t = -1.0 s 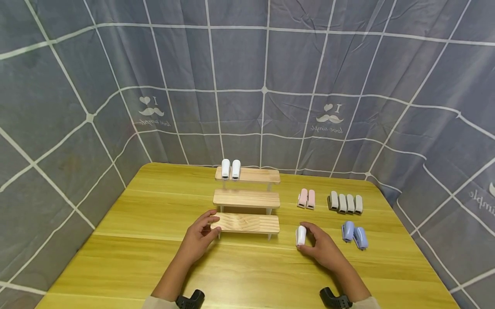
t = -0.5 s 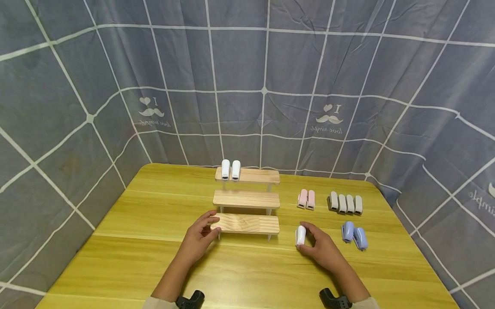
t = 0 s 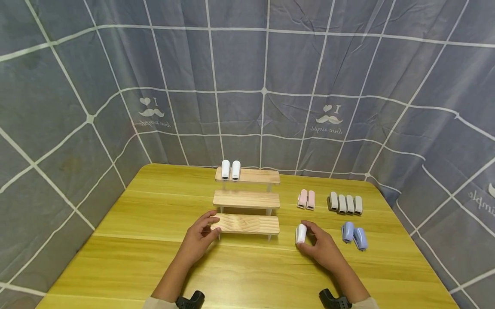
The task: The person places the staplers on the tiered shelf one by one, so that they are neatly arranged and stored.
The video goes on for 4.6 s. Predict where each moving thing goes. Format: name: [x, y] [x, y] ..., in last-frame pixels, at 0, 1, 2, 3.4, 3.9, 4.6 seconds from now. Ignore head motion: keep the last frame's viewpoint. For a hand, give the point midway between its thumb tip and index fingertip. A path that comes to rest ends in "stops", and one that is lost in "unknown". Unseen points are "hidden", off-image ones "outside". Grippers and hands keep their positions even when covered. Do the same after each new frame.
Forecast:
white mini stapler: [301, 233] [302, 226] [295, 206] [268, 180] [260, 177] [250, 172]
right hand: [296, 234] [298, 225] [291, 206] [264, 181] [256, 175] [245, 170]

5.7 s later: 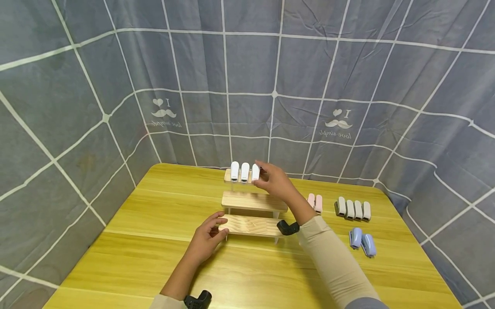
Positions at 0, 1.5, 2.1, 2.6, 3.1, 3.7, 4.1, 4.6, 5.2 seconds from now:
right hand: [251, 171] [260, 175] [285, 184] [307, 211] [328, 224] [355, 231] [365, 236] [363, 241] [367, 245]

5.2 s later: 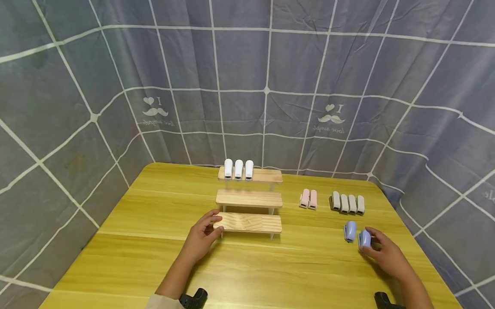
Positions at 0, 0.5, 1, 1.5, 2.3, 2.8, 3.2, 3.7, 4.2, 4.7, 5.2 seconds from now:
blue mini stapler: [364, 239] [365, 239] [363, 238] [364, 236] [360, 230] [350, 225] [335, 218] [319, 210] [305, 203] [288, 199] [275, 190]
right hand: [361, 239] [362, 239] [362, 238] [363, 237] [358, 230] [347, 224] [333, 217] [317, 210] [302, 204] [286, 199] [272, 189]

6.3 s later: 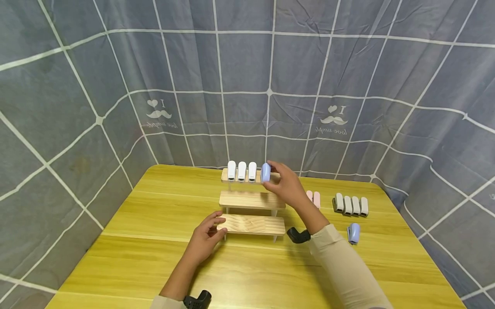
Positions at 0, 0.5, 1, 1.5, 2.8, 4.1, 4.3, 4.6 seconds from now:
right hand: [262, 173] [261, 172] [260, 172] [259, 172] [298, 189] [343, 222] [346, 225] [348, 228]

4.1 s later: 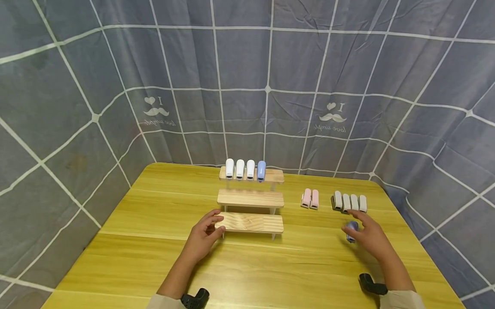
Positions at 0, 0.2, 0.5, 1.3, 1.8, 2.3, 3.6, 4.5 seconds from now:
blue mini stapler: [352, 231] [352, 231] [352, 231] [352, 230] [352, 230] [351, 229] [336, 219] [312, 200]
right hand: [342, 220] [344, 223] [346, 226] [350, 230] [349, 229] [349, 229] [335, 218] [309, 200]

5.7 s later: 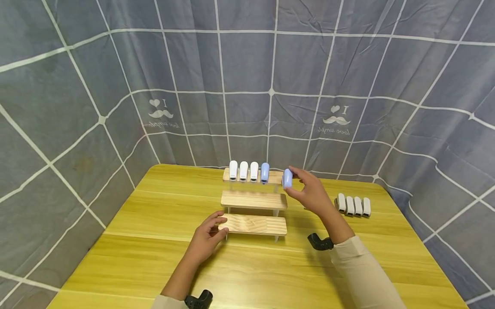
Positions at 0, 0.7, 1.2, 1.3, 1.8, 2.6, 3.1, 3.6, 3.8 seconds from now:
blue mini stapler: [287, 179] [279, 172] stops
right hand: [285, 178] [277, 172] [274, 172] [273, 172] [274, 172] [296, 183] [312, 191] [317, 196] [316, 197]

